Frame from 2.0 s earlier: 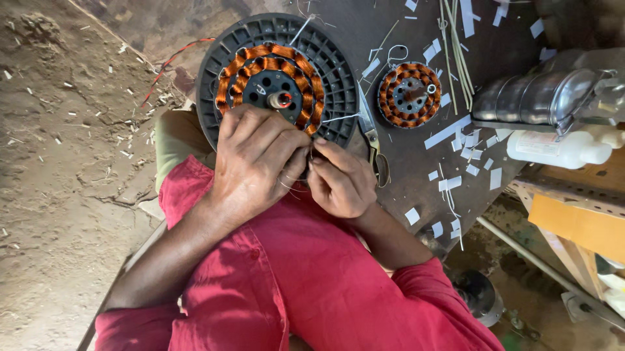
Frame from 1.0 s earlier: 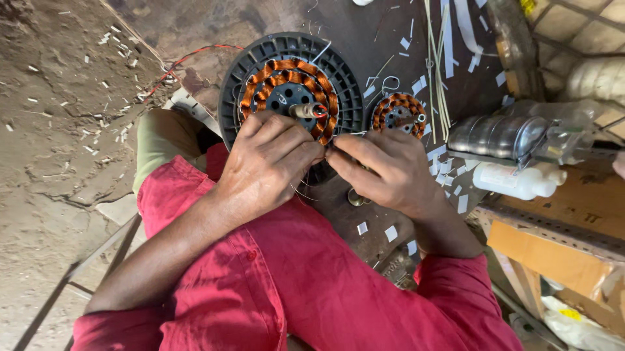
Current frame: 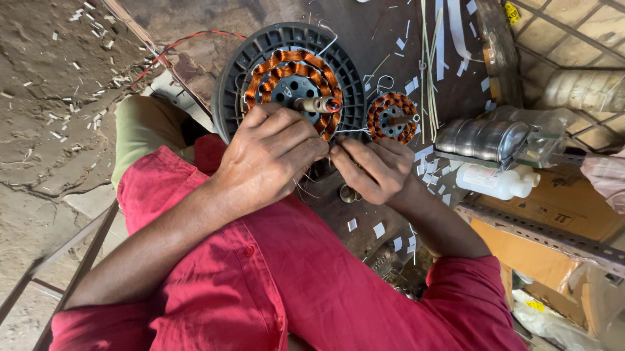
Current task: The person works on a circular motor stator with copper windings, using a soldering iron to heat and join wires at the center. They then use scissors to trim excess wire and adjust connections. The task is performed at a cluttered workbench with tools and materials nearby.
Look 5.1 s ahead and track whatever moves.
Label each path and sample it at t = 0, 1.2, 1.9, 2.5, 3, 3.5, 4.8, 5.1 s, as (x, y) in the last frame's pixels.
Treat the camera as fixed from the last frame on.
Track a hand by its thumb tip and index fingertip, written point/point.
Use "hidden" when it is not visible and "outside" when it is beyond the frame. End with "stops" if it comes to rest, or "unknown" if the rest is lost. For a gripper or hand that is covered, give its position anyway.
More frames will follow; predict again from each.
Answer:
right hand: (335, 149)/(337, 146) (340, 149)/(339, 146) (334, 157)/(332, 150) (342, 153)/(337, 166) (332, 158)/(328, 167) (332, 157)/(333, 153) (334, 160)/(332, 169) (334, 167)/(350, 145)

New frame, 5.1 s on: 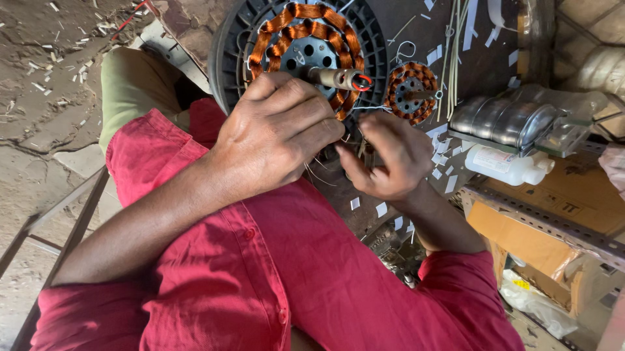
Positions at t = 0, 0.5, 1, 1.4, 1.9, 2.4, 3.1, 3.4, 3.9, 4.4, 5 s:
right hand: (346, 148)/(366, 124) (354, 143)/(347, 141) (352, 138)/(346, 140) (352, 143)/(353, 133) (354, 143)/(357, 144) (352, 148)/(349, 140) (346, 156)/(344, 153) (344, 145)/(351, 140) (370, 139)/(359, 138) (353, 139)/(358, 134) (345, 143)/(356, 141)

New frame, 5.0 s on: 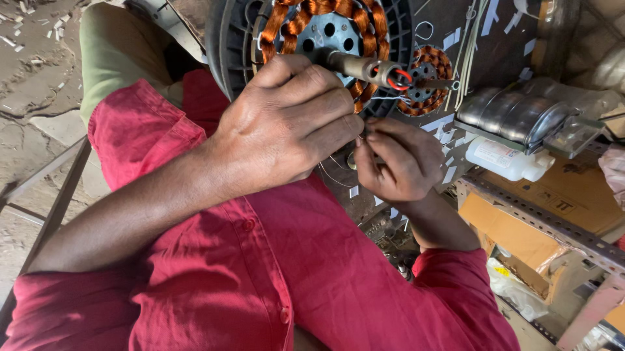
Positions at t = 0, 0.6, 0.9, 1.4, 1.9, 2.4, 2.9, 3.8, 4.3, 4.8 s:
large copper-wound motor stator: (325, 42) (327, 40) (327, 43) (328, 43) (330, 47) (331, 45) (314, 32) (323, 40) (336, 41) (335, 43)
thin copper wire ends: (362, 137) (363, 137) (362, 136) (363, 142) (361, 140) (347, 129) (358, 118) (329, 109) (341, 110) (338, 123)
left hand: (339, 129)/(351, 116) (334, 130)/(345, 121) (338, 130)/(351, 118) (339, 129)/(350, 122) (341, 130)/(351, 122) (294, 143)/(316, 63) (298, 114)/(289, 68) (284, 126)/(312, 113) (307, 92)/(316, 77) (318, 128)/(336, 113)
right hand: (360, 136)/(374, 136) (389, 128)/(375, 127) (366, 132)/(377, 137) (378, 137)/(367, 141) (358, 138)/(370, 138) (357, 135)/(362, 129) (377, 127)/(382, 122) (339, 114)/(349, 107) (342, 114)/(358, 107) (301, 144)/(351, 116)

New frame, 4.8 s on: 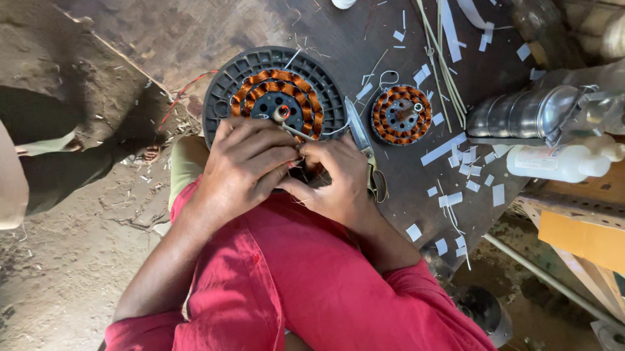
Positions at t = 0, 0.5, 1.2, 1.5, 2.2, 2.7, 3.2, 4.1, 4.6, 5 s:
large copper-wound motor stator: (277, 114) (304, 138) (272, 116) (275, 115) (279, 115) (283, 115) (284, 116) (282, 120) (278, 119) (285, 119)
thin copper wire ends: (298, 159) (306, 164) (299, 170) (311, 161) (309, 160) (313, 163) (316, 160) (317, 161) (311, 166) (321, 153)
left hand: (289, 167)/(293, 153) (276, 187)/(295, 179) (289, 168)/(293, 161) (288, 171)/(292, 161) (293, 173)/(303, 157) (294, 172)/(305, 159) (300, 172)/(311, 154) (301, 174)/(309, 164) (304, 173)/(305, 159) (302, 173)/(309, 162)
right hand: (278, 180)/(301, 152) (311, 166)/(315, 161) (306, 171)/(310, 170) (321, 169)/(326, 165) (310, 172)/(316, 173) (318, 168)/(322, 164) (320, 158)/(324, 159) (324, 165)/(330, 161) (311, 176)/(313, 174) (331, 155)/(329, 158)

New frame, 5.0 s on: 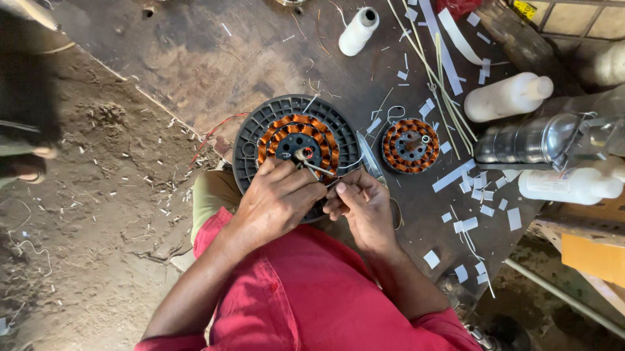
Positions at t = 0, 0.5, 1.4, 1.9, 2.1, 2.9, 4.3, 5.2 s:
thin copper wire ends: (331, 183) (332, 192) (331, 187) (335, 187) (338, 187) (335, 191) (336, 207) (332, 212)
right hand: (340, 184)/(338, 187) (331, 201)/(333, 202) (332, 194)/(334, 193) (339, 197)/(335, 206) (343, 196)/(336, 206) (340, 198)/(335, 202) (349, 212)/(341, 214) (334, 219)/(339, 216)

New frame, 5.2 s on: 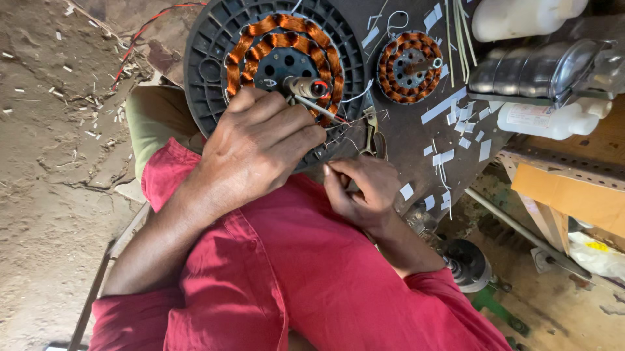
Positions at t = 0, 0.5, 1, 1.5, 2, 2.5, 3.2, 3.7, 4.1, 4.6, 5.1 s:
thin copper wire ends: (324, 156) (328, 138) (325, 143) (334, 137) (324, 144) (332, 139) (327, 143) (322, 144) (322, 144) (327, 147) (333, 145)
right hand: (324, 162)/(332, 160) (322, 148)/(329, 138) (325, 142)/(333, 139) (359, 143)/(351, 141) (320, 147)/(330, 142) (338, 144)/(340, 136) (348, 149)/(341, 143) (317, 148)/(330, 145) (327, 148)/(324, 148) (320, 148)/(331, 139) (366, 149)/(362, 150)

